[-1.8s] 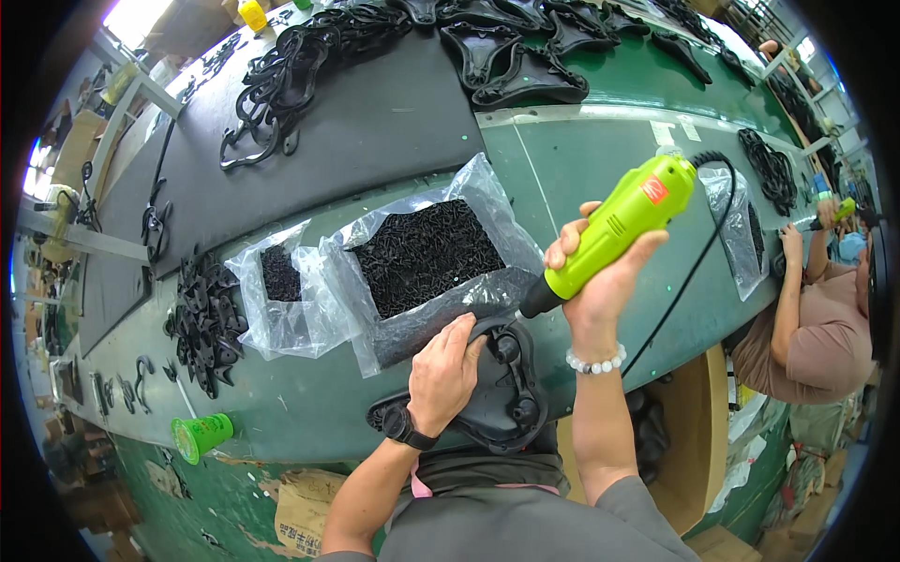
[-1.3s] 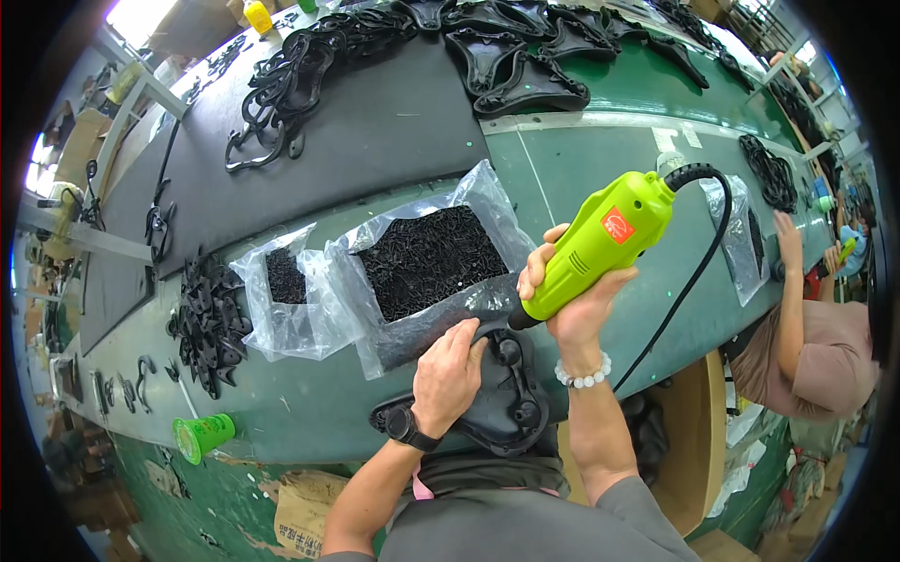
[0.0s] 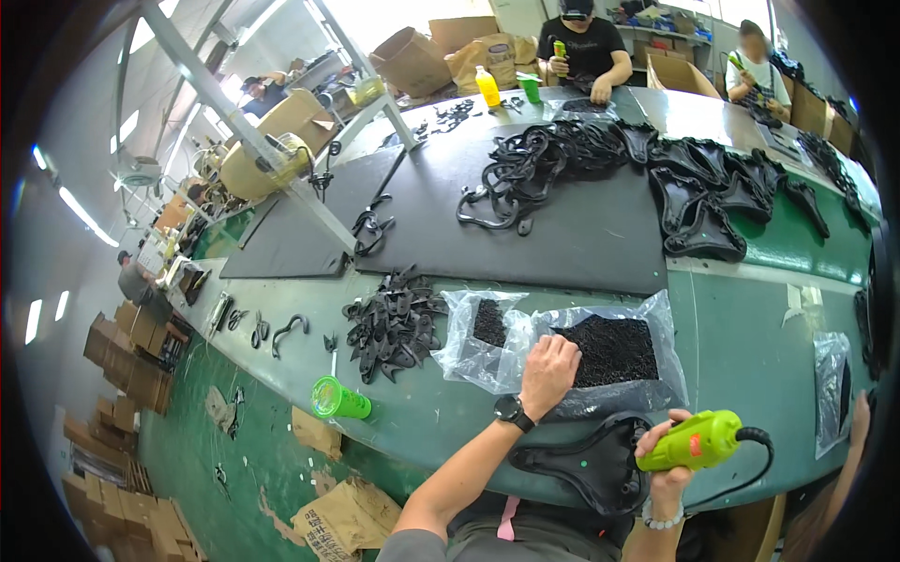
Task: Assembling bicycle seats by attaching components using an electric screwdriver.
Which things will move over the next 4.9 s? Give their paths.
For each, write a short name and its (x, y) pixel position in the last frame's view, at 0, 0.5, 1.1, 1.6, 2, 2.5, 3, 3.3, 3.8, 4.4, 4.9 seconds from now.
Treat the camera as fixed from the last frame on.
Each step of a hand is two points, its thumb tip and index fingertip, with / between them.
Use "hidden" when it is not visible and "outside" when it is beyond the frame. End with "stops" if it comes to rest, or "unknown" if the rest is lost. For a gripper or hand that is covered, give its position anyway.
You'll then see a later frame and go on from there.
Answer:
lime green electric screwdriver: (690, 443) (725, 486) (730, 466) (706, 417) (677, 424) (713, 453) (700, 446) (702, 450) (720, 483) (755, 470) (760, 512)
black bicycle seat: (596, 464) (596, 464) (629, 447) (612, 457) (609, 463) (612, 453) (630, 481) (630, 481) (630, 481) (623, 473) (622, 452)
left hand: (578, 355)/(574, 353) (633, 460)/(638, 453) (615, 445)/(619, 412) (611, 441)/(618, 406) (607, 438)/(614, 409) (611, 433)/(606, 404) (569, 355)/(564, 354) (572, 362)/(572, 358) (608, 444)/(614, 434) (588, 519)/(610, 486) (637, 508)/(640, 492)
right hand: (679, 475)/(670, 407) (713, 538)/(706, 437) (719, 521)/(705, 417) (710, 471)/(675, 380) (634, 427)/(641, 387) (707, 495)/(666, 407) (719, 483)/(662, 416) (715, 474)/(672, 413) (722, 505)/(698, 422) (758, 515)/(745, 430) outside/(773, 470)

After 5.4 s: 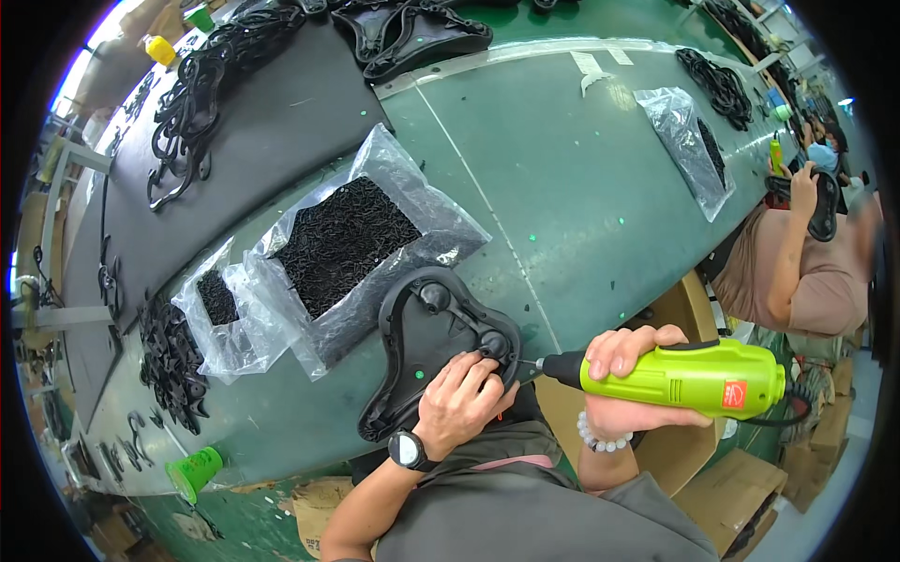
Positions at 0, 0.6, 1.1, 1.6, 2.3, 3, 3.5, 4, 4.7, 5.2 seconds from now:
lime green electric screwdriver: (672, 377) (661, 363) (654, 362) (670, 347) (654, 353) (631, 448) (648, 452) (606, 450) (574, 470) (633, 288)
left hand: (509, 383)/(493, 385) (509, 385)/(489, 390) (508, 381)/(492, 384) (353, 267)/(325, 249) (356, 268)/(348, 259) (441, 377)/(462, 371) (469, 396)/(425, 347) (491, 397)/(476, 354) (485, 397)/(473, 356) (429, 407)/(392, 366)
right hand: (709, 434)/(665, 331) (700, 414)/(655, 321) (688, 408)/(640, 314) (723, 371)/(668, 284) (712, 389)/(632, 278) (672, 500)/(638, 406) (638, 505)/(636, 404) (571, 489)/(537, 401) (506, 455)/(495, 416) (677, 285)/(591, 278)

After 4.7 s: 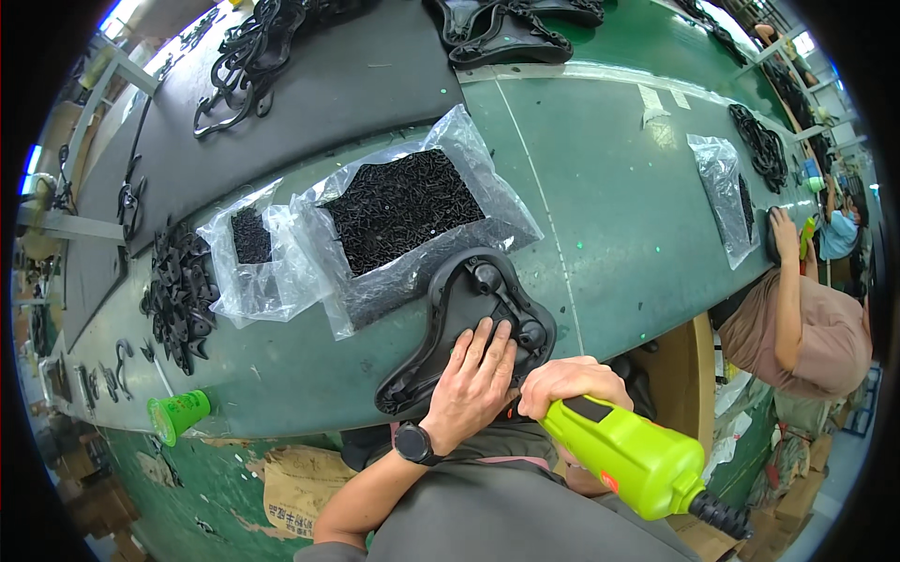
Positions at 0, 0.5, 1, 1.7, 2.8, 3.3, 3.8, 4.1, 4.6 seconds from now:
lime green electric screwdriver: (623, 450) (677, 300) (625, 292) (610, 295) (633, 301) (648, 320) (667, 363) (650, 425) (668, 295)
black bicycle seat: (468, 332) (474, 322) (685, 359) hidden hidden hidden hidden hidden hidden
black bicycle seat: (509, 39) (509, 39) (509, 39) (504, 34) (452, 346) stops
left hand: (509, 386)/(509, 342) (452, 385)/(429, 335) (594, 429)/(613, 370) (460, 77)/(440, 41) (377, 400)/(373, 363) (378, 216)/(370, 211) (429, 301)/(424, 295) (492, 369)/(493, 356) (397, 314)/(375, 277)
right hand: (560, 429)/(554, 390) (713, 306)/(645, 283) (643, 295)/(607, 279) (640, 293)/(593, 282) (668, 293)/(617, 282) (694, 311)/(617, 300) (714, 401)/(633, 331) (681, 488)/(631, 376) (709, 303)/(648, 254)

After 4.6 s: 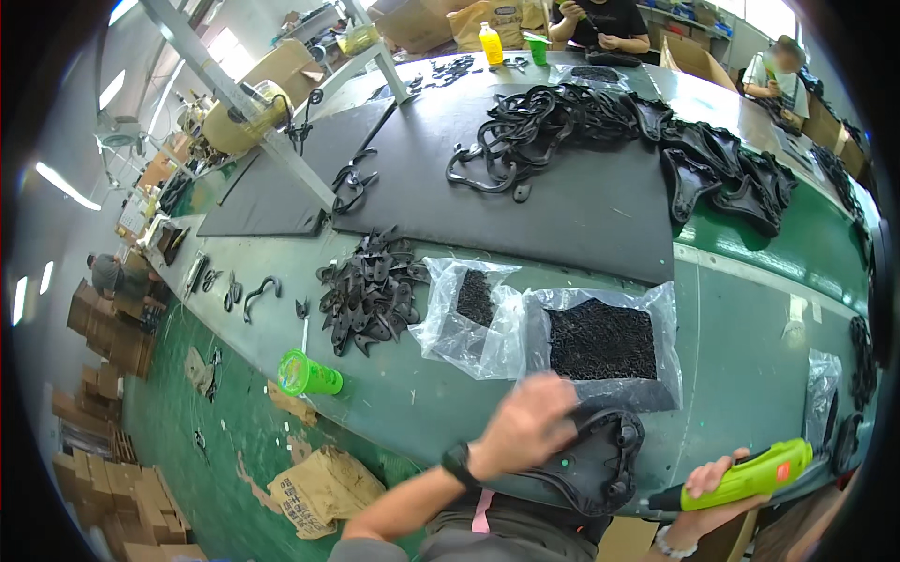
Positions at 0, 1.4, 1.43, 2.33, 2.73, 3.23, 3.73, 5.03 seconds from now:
lime green electric screwdriver: (740, 479) hidden hidden (752, 429) (741, 455) (722, 464) stops
curved black plastic seat trim: (259, 291) (259, 291) (259, 291) (261, 294) (284, 210) (588, 305) (651, 335) (674, 367)
left hand: (566, 423)/(570, 391) (441, 247)/(443, 243) (447, 265)/(448, 260) (291, 294)/(285, 298) (291, 272)/(292, 262) (492, 323)/(498, 298) (571, 349)/(587, 317) (600, 329)/(610, 308)
right hand: (762, 492)/(741, 447) (752, 451)/(726, 439) (752, 454)/(725, 441) (761, 448)/(731, 442) (762, 451)/(733, 440) (745, 466)/(718, 450) stops

